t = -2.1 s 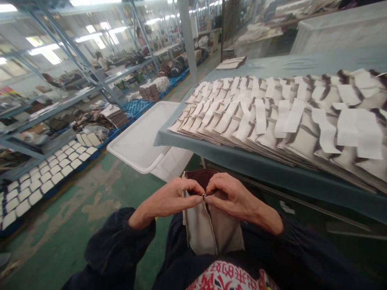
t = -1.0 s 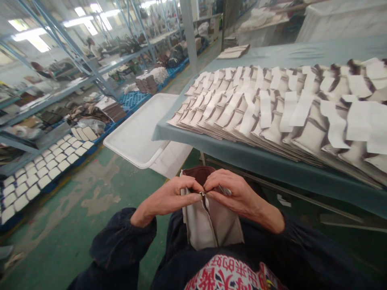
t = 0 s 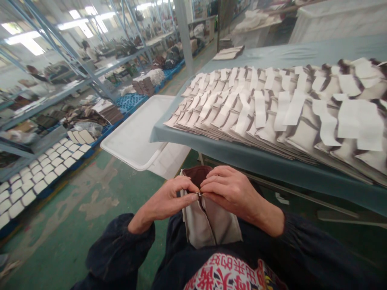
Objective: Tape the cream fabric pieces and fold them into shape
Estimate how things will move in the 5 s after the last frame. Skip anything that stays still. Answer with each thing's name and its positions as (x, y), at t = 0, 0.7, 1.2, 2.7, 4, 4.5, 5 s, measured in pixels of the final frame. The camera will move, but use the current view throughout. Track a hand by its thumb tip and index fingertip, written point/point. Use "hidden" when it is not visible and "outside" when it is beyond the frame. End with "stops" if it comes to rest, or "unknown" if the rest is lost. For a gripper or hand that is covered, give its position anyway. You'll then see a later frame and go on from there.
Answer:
cream fabric pouch with brown lining: (209, 217) (209, 220) (211, 219) (207, 222) (198, 192) (220, 206) (221, 212)
left hand: (198, 196)/(198, 200) (199, 196)/(197, 202) (200, 201)/(196, 206) (188, 190)/(184, 200) unknown
right hand: (202, 192)/(203, 194) (206, 191)/(205, 197) (209, 192)/(206, 198) (188, 197)/(192, 193) (181, 180)/(181, 171) (199, 181)/(206, 179) (202, 183)/(204, 184)

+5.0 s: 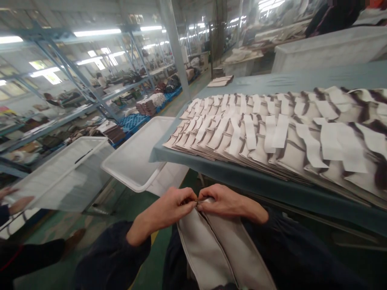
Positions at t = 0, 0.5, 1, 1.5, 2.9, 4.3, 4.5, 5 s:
cream fabric pouch with brown lining: (220, 243) (221, 249) (222, 247) (225, 250) (223, 252) (209, 244) (206, 245) (198, 236)
left hand: (194, 205)/(196, 209) (195, 208)/(197, 212) (201, 213)/(209, 206) (207, 215)/(206, 222) (209, 217)/(203, 227) (198, 218)/(201, 217) (197, 217)/(199, 217) (206, 201)/(205, 202)
right hand: (200, 209)/(202, 210) (204, 211)/(205, 216) (209, 212)/(215, 217) (217, 214)/(215, 221) (219, 223)/(237, 232) (214, 198)/(216, 203) (210, 198)/(211, 203) (204, 196)/(209, 200)

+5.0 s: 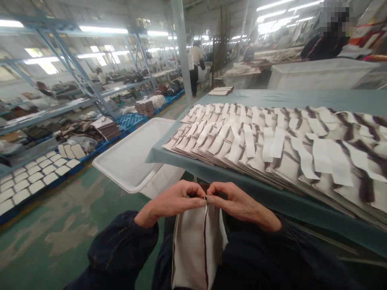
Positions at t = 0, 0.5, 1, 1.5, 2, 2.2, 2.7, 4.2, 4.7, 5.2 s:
cream fabric pouch with brown lining: (198, 239) (208, 246) (198, 249) (214, 252) (209, 261) (208, 259) (208, 256) (209, 259) (208, 259) (205, 257)
left hand: (209, 204)/(205, 205) (210, 214)/(205, 213) (200, 204)/(195, 210) (200, 207)/(196, 212) (187, 220)/(190, 221) (186, 215)/(186, 217) (186, 210)/(187, 212) (190, 215)/(193, 218) (200, 219)/(197, 219) (195, 217)/(194, 222)
right hand: (206, 199)/(210, 203) (207, 205)/(210, 210) (194, 209)/(199, 204) (198, 209)/(197, 204) (201, 219)/(200, 223) (199, 217)/(199, 221) (195, 213)/(196, 217) (200, 216)/(203, 221) (198, 217)/(203, 223) (196, 218)/(199, 222)

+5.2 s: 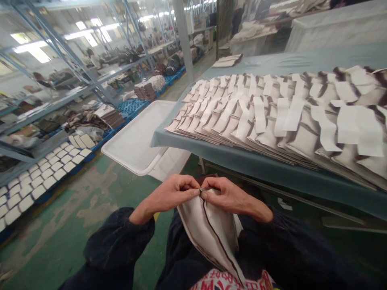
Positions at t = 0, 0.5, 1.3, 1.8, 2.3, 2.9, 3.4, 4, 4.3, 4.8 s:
cream fabric pouch with brown lining: (210, 227) (212, 229) (214, 229) (211, 227) (210, 227) (212, 231) (214, 234) stops
left hand: (200, 193)/(199, 198) (192, 195)/(193, 198) (198, 199)/(198, 203) (192, 198)/(199, 197) (198, 197)/(195, 205) (202, 203)/(202, 206) (206, 211)/(197, 217) (212, 209)/(207, 216) (210, 208)/(201, 213) (210, 205)/(199, 209)
right hand: (201, 194)/(204, 198) (202, 197)/(202, 198) (205, 199)/(208, 200) (209, 199)/(209, 200) (212, 202)/(210, 204) (212, 204)/(208, 208) (208, 195)/(223, 210) (216, 198)/(222, 208) (213, 200)/(224, 212) (204, 206)/(224, 212)

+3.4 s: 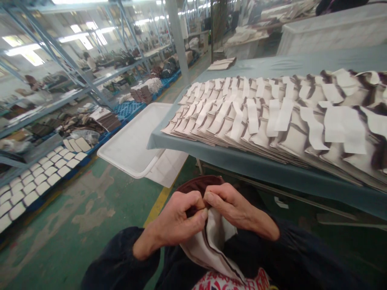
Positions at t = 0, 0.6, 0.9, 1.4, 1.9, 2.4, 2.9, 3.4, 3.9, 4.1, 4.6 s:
cream fabric pouch with brown lining: (209, 233) (208, 234) (206, 234) (207, 234) (212, 226) (199, 224) (197, 227) (198, 228) (195, 225) (193, 219) (214, 225)
left hand: (201, 211)/(193, 217) (207, 209)/(202, 216) (205, 208)/(197, 213) (205, 205)/(194, 210) (193, 189)/(190, 202) (200, 197)/(198, 201) (200, 197)/(199, 202) (199, 195)/(197, 201) (191, 191)/(187, 198) (189, 181)/(187, 188) (196, 202)/(197, 208)
right hand: (203, 195)/(218, 209) (210, 197)/(218, 207) (208, 200)/(219, 212) (199, 206)/(219, 211) (211, 184)/(221, 192) (199, 196)/(205, 193) (200, 196)/(203, 197) (200, 195)/(202, 196) (191, 191)/(195, 193) (191, 183)/(193, 185) (204, 195)/(204, 196)

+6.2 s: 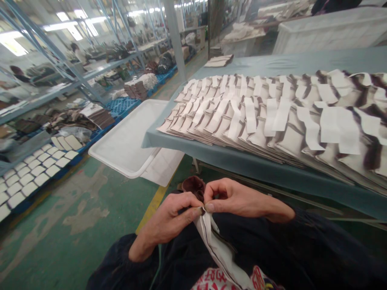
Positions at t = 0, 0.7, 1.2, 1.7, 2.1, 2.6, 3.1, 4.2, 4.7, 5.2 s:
cream fabric pouch with brown lining: (213, 236) (214, 236) (211, 241) (206, 243) (206, 240) (206, 245) (207, 244) (200, 239) (195, 238) (198, 209)
left hand: (202, 210)/(200, 219) (200, 205)/(199, 217) (201, 217)/(196, 227) (198, 221)/(198, 228) (199, 217)/(195, 228) (200, 221)/(196, 231) (196, 223)/(196, 228) (190, 212)/(193, 217) (184, 207)/(181, 214) (190, 195)/(192, 200)
right hand: (202, 211)/(210, 210) (207, 201)/(211, 212) (211, 205)/(211, 214) (209, 217)/(209, 218) (207, 216)/(207, 219) (201, 222)/(207, 223) (208, 215)/(208, 219) (198, 202)/(202, 212) (193, 205)/(186, 199) (194, 199)/(198, 203)

